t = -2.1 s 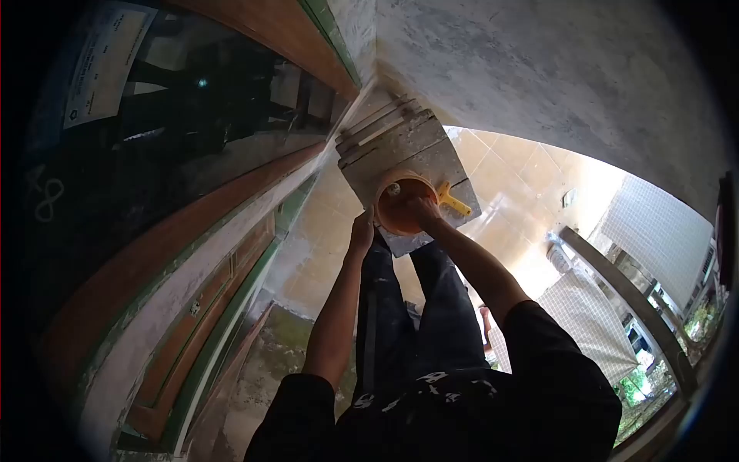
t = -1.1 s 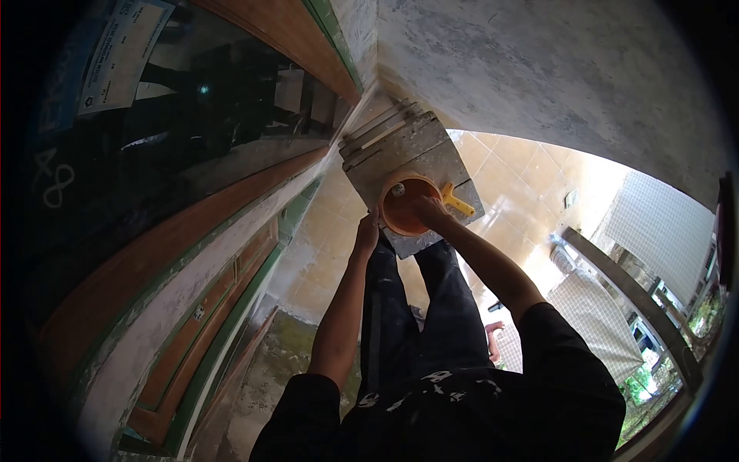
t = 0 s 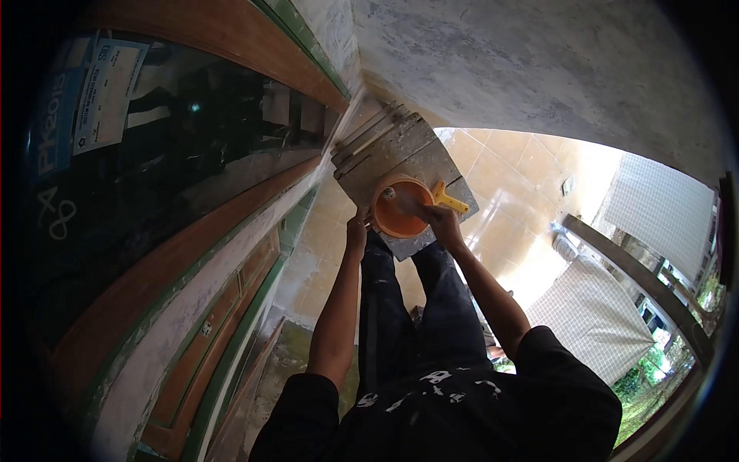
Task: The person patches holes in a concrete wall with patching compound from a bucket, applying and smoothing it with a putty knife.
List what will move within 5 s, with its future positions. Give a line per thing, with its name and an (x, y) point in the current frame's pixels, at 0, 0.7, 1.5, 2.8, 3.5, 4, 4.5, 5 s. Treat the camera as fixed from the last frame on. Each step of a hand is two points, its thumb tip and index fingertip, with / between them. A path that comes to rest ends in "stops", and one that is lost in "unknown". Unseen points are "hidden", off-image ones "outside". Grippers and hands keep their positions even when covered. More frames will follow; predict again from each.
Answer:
reddish-brown wide putty knife: (410, 207) (403, 242) (413, 247) hidden hidden hidden hidden hidden
left hand: (359, 203)/(370, 206) (355, 204)/(367, 205) (355, 205)/(366, 206) (486, 93)/(499, 76) unknown
right hand: (426, 216)/(425, 216) (428, 248)/(412, 240) (430, 251)/(421, 243) (707, 303)/(710, 275) unknown

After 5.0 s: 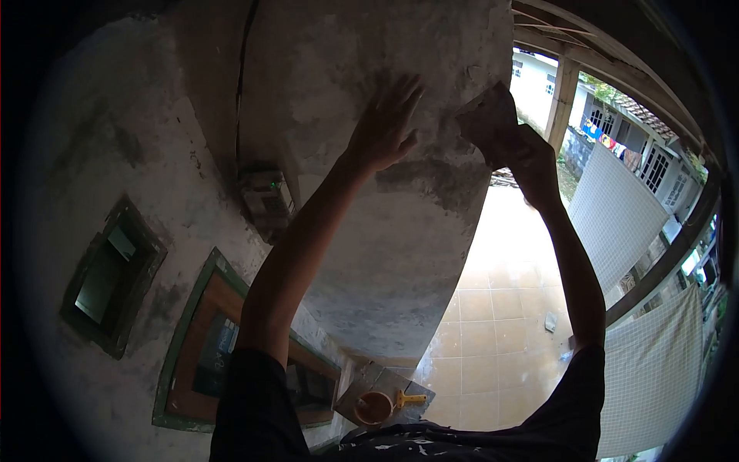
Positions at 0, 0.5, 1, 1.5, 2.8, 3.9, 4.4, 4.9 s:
reddish-brown wide putty knife: (490, 125) (450, 158) (324, 301) (204, 316) (177, 252) (203, 227) (195, 146) (187, 146)
left hand: (418, 129)/(421, 86) (362, 193)/(359, 161) (253, 370)/(251, 353) (127, 352)/(117, 332) (140, 266)/(127, 257) (142, 271)/(137, 263) (146, 264)/(140, 260) (144, 260)/(141, 261)
right hand: (501, 147)/(501, 138) (464, 174)/(461, 163) (339, 314)/(331, 309) (219, 332)/(214, 325) (197, 263)/(182, 245) (208, 238)/(213, 232) (204, 152)/(204, 140) (205, 151)/(185, 142)

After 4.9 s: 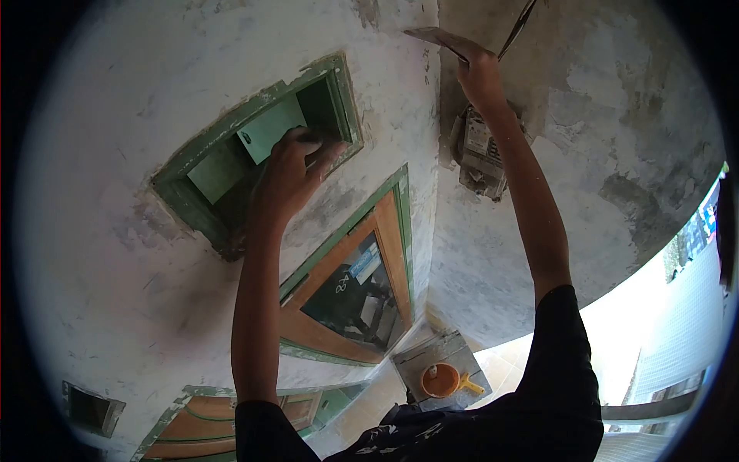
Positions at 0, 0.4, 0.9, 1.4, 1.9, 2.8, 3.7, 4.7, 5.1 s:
reddish-brown wide putty knife: (442, 40) (431, 73) (430, 78) (419, 109) (393, 132) (387, 67) (385, 118) (375, 72) (396, 178)
left hand: (339, 145)/(319, 144) (337, 145)/(326, 141) (341, 145)/(321, 143) (341, 145)/(322, 145) (343, 146)/(323, 148) (344, 150)/(322, 141) (343, 151)/(316, 139) (312, 143)/(303, 153) (313, 143)/(304, 150)
right hand: (463, 57)/(442, 34) (457, 98)/(435, 74) (446, 100)/(424, 81) (438, 129)/(426, 102) (417, 153)/(399, 134) (414, 102)/(396, 70) (406, 146)/(388, 122) (410, 99)/(383, 67) (411, 188)/(403, 175)

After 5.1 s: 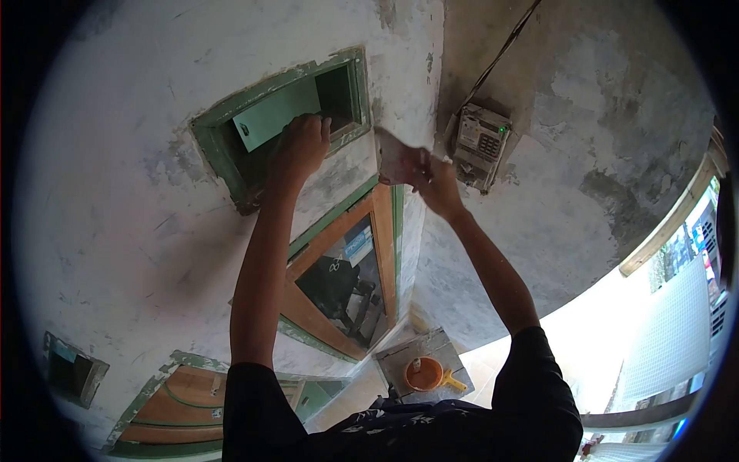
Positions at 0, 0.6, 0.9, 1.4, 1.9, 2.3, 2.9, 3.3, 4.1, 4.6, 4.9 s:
reddish-brown wide putty knife: (397, 158) (394, 125) (386, 124) (371, 133) (388, 96) (403, 151) (395, 169) (450, 241) (643, 242) (692, 151) (689, 154)
left hand: (329, 121)/(317, 127) (327, 119)/(318, 128) (325, 122)/(318, 132) (322, 122)/(317, 130) (326, 124)/(318, 129) (324, 122)/(318, 132) (325, 121)/(318, 128) (321, 117)/(316, 119) (494, 187)/(483, 194) (577, 200)/(589, 152) (579, 192)/(591, 152)
right hand: (410, 168)/(404, 157) (407, 133)/(407, 121) (395, 137)/(395, 127) (371, 154)/(366, 137) (406, 116)/(388, 93) (428, 156)/(412, 153) (415, 185)/(400, 169) (461, 245)/(459, 244) (651, 254)/(652, 245) (696, 157)/(693, 141) (690, 161)/(688, 147)

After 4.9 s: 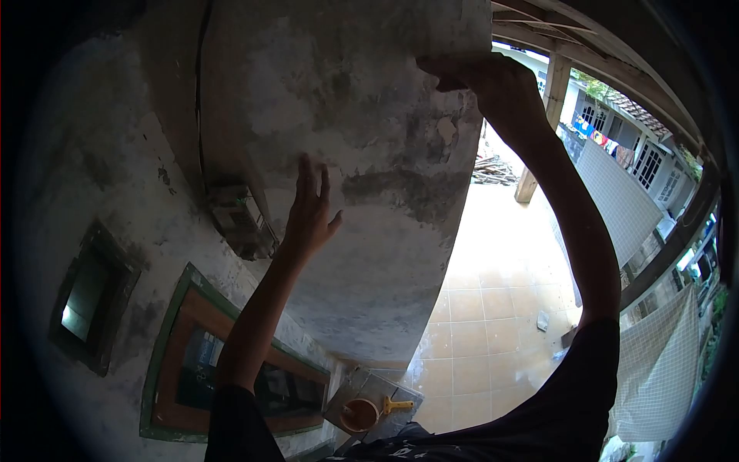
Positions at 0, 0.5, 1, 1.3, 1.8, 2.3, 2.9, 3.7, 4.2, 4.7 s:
reddish-brown wide putty knife: (447, 70) (462, 117) (465, 83) (463, 123) (468, 135) (462, 116) (485, 16) (475, 37) (476, 38) (500, 116)
left hand: (340, 211)/(324, 164) (344, 212)/(324, 166) (339, 213)/(323, 166) (338, 210)/(324, 164) (334, 212)/(323, 163) (363, 141)/(330, 86) (351, 128)/(327, 85) (357, 131)/(327, 87) (356, 132)/(327, 87) unknown
right hand: (455, 78)/(438, 63) (483, 123)/(461, 118) (485, 91)/(459, 79) (481, 127)/(454, 117) (479, 139)/(457, 127) (477, 124)/(448, 109) (506, 40)/(480, 23) (488, 42)/(462, 27) (500, 51)/(467, 41) (516, 139)/(497, 125)

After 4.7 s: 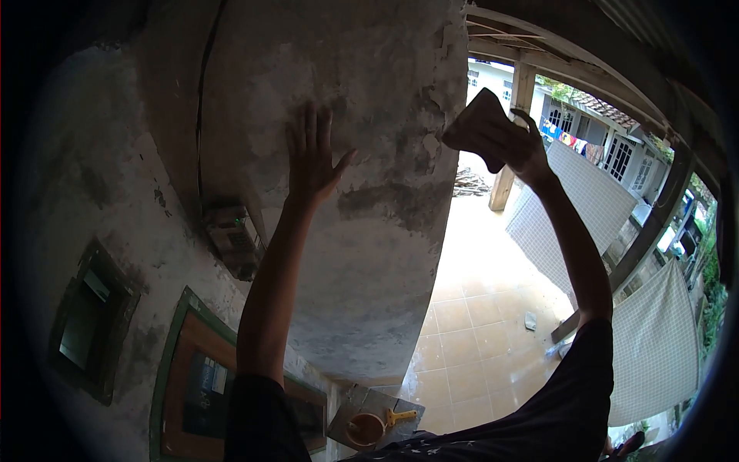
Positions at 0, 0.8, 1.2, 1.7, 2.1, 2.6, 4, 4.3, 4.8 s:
reddish-brown wide putty knife: (478, 128) (477, 108) (490, 91) (486, 144) (469, 161) (467, 186) (460, 192) (447, 243) (419, 310)
right hand: (492, 147)/(476, 136) (497, 127)/(480, 117) (509, 105)/(490, 91) (492, 151)/(474, 135) (481, 169)/(469, 149) (469, 200)/(461, 182) (467, 207)/(456, 189) (446, 252)/(441, 241) (420, 318)/(411, 304)

